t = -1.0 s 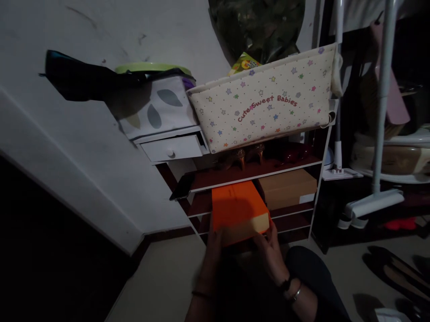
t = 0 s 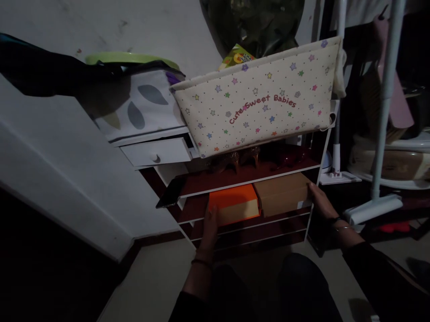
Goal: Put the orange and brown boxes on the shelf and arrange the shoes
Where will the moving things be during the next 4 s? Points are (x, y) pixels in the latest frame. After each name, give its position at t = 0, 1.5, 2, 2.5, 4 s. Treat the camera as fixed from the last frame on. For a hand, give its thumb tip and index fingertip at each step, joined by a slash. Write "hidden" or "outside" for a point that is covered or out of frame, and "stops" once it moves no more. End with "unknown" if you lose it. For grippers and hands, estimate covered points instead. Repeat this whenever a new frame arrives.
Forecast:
brown shoe box: (282, 194) (273, 195) stops
glittery gold high heel: (231, 162) (231, 162) (231, 161) (212, 170) (202, 170)
glittery gold high heel: (252, 157) (252, 157) (252, 160) (246, 164) (219, 170)
left hand: (216, 204)/(216, 201) (222, 169)/(218, 166) (235, 157)/(234, 156) (218, 163)/(211, 158) (210, 167)/(211, 165)
right hand: (310, 183)/(301, 183) (271, 151)/(271, 148) (244, 151)/(246, 146) (237, 154)/(240, 156) (219, 164)/(221, 164)

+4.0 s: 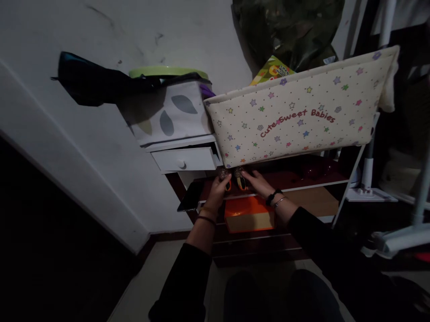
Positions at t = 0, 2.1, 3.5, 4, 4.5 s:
dark red glossy shoe: (307, 171) hidden (265, 170) stops
dark red glossy shoe: (327, 166) (330, 165) hidden (285, 170) (285, 171)
right hand: (241, 171)/(242, 171) (322, 161)/(329, 155) unknown

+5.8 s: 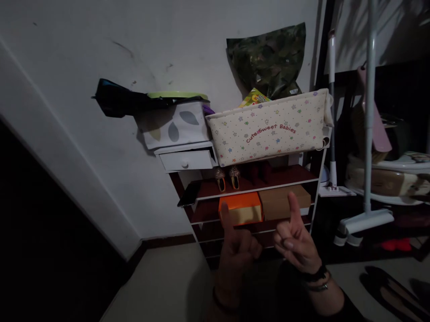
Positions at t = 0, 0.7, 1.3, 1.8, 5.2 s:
orange shoe box: (241, 208) (241, 208) (241, 208) (241, 208) (215, 237)
brown shoe box: (284, 202) (284, 202) (284, 202) (284, 202) (299, 218)
left hand: (251, 251)/(224, 203) (252, 270)/(226, 219) (245, 284)/(247, 268) (243, 283)/(249, 275) (209, 248)/(216, 247)
right hand: (285, 239)/(286, 194) (295, 259)/(294, 210) (285, 282)/(274, 264) (274, 181)/(263, 168) (331, 238)/(330, 235)

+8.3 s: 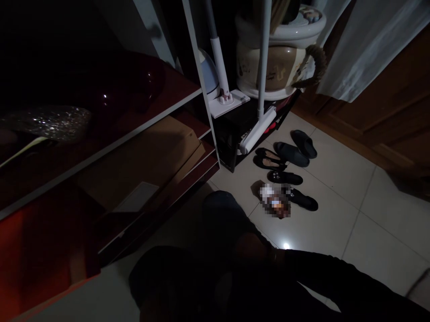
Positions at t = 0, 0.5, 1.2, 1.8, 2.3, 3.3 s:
brown shoe box: (141, 172) (141, 172) (141, 172) (141, 172) (141, 172) (152, 182)
left hand: (180, 273)/(171, 267) (175, 278)/(167, 270) outside unknown
right hand: (228, 253)/(226, 248) (216, 252)/(213, 244) outside (145, 281)/(173, 298) (166, 256)/(167, 291) (182, 185)/(181, 154)

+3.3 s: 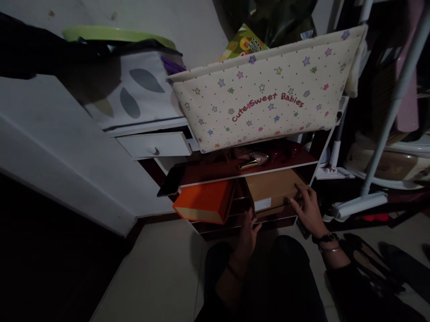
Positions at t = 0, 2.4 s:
brown shoe box: (275, 191) (290, 212)
left hand: (244, 211)/(252, 205) (271, 239)/(257, 217)

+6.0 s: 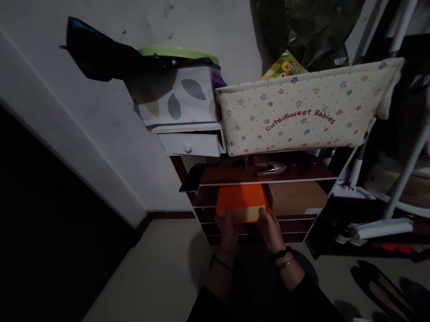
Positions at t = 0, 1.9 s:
left hand: (229, 205)/(223, 207) (234, 195)/(227, 199)

